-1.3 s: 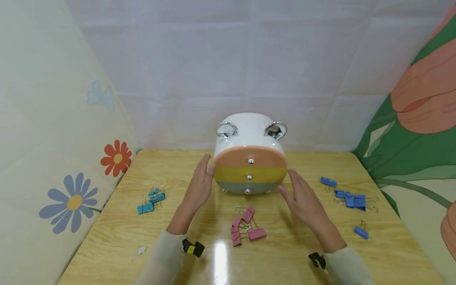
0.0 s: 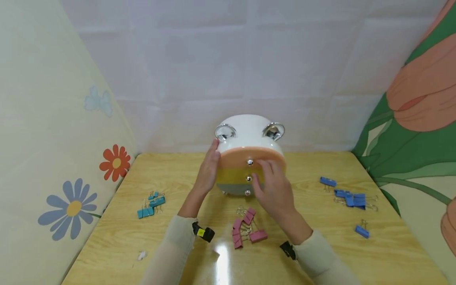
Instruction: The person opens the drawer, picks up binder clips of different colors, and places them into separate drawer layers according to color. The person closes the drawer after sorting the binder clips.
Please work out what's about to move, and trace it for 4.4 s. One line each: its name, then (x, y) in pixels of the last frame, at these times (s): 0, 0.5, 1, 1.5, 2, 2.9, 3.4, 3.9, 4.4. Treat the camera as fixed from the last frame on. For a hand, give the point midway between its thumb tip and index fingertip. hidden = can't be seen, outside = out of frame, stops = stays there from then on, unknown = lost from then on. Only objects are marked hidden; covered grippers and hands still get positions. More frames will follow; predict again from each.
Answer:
right hand: (257, 170) (250, 165) (249, 164) (251, 167) (251, 166) (250, 163) (248, 164) (252, 166) (251, 167)

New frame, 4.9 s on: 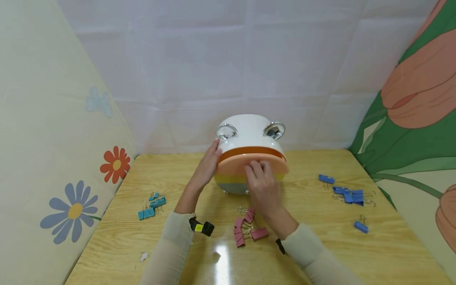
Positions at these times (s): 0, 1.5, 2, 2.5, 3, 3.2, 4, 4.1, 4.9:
orange drawer: (252, 162) (253, 171) (253, 173) stops
right hand: (250, 171) (253, 188) (253, 193) (253, 196) (253, 198) (253, 200) (288, 195) (292, 194) (324, 206)

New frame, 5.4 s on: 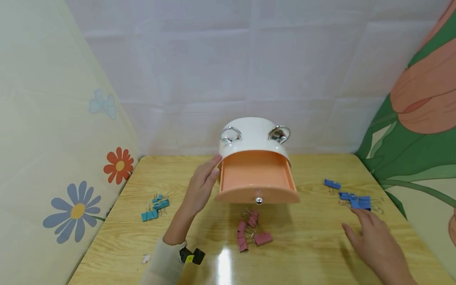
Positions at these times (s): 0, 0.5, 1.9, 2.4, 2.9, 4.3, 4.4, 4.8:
blue binder clip: (369, 236) (369, 236) (368, 234) (367, 235) (366, 234) (351, 214) (347, 211) (334, 201)
left hand: (222, 163) (227, 173) unknown
right hand: (352, 219) (360, 223) (367, 235) (366, 239) (367, 239) (351, 215) (348, 211) (335, 201)

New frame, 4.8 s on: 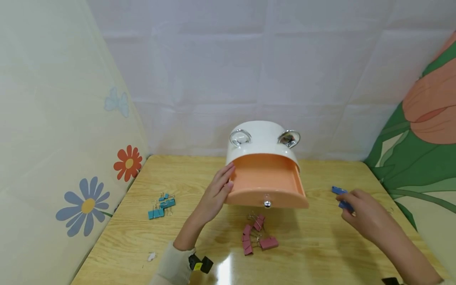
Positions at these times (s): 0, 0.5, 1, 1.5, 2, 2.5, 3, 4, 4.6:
blue binder clip: (346, 207) (332, 194) (316, 185) (296, 179) (282, 177) (278, 180) stops
right hand: (343, 208) (328, 196) (312, 187) (291, 183) (278, 182) (274, 183) (274, 183) (293, 176) (325, 180)

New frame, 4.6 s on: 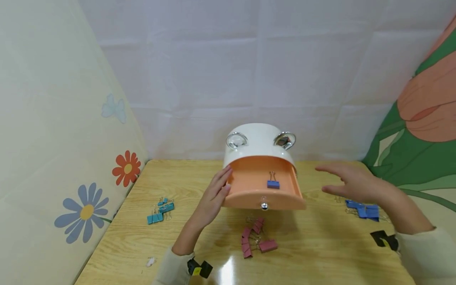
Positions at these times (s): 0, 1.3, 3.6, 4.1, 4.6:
right hand: (321, 180) (359, 213) (351, 209) unknown

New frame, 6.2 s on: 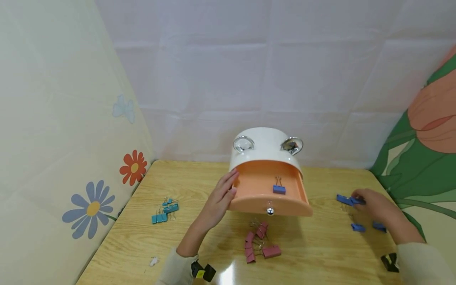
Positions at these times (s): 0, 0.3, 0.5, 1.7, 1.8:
small bunch of blue binder clips: (357, 200) (352, 194) (348, 191) (319, 176) (313, 175)
right hand: (360, 204) (353, 198) (350, 196) (315, 180) (310, 180)

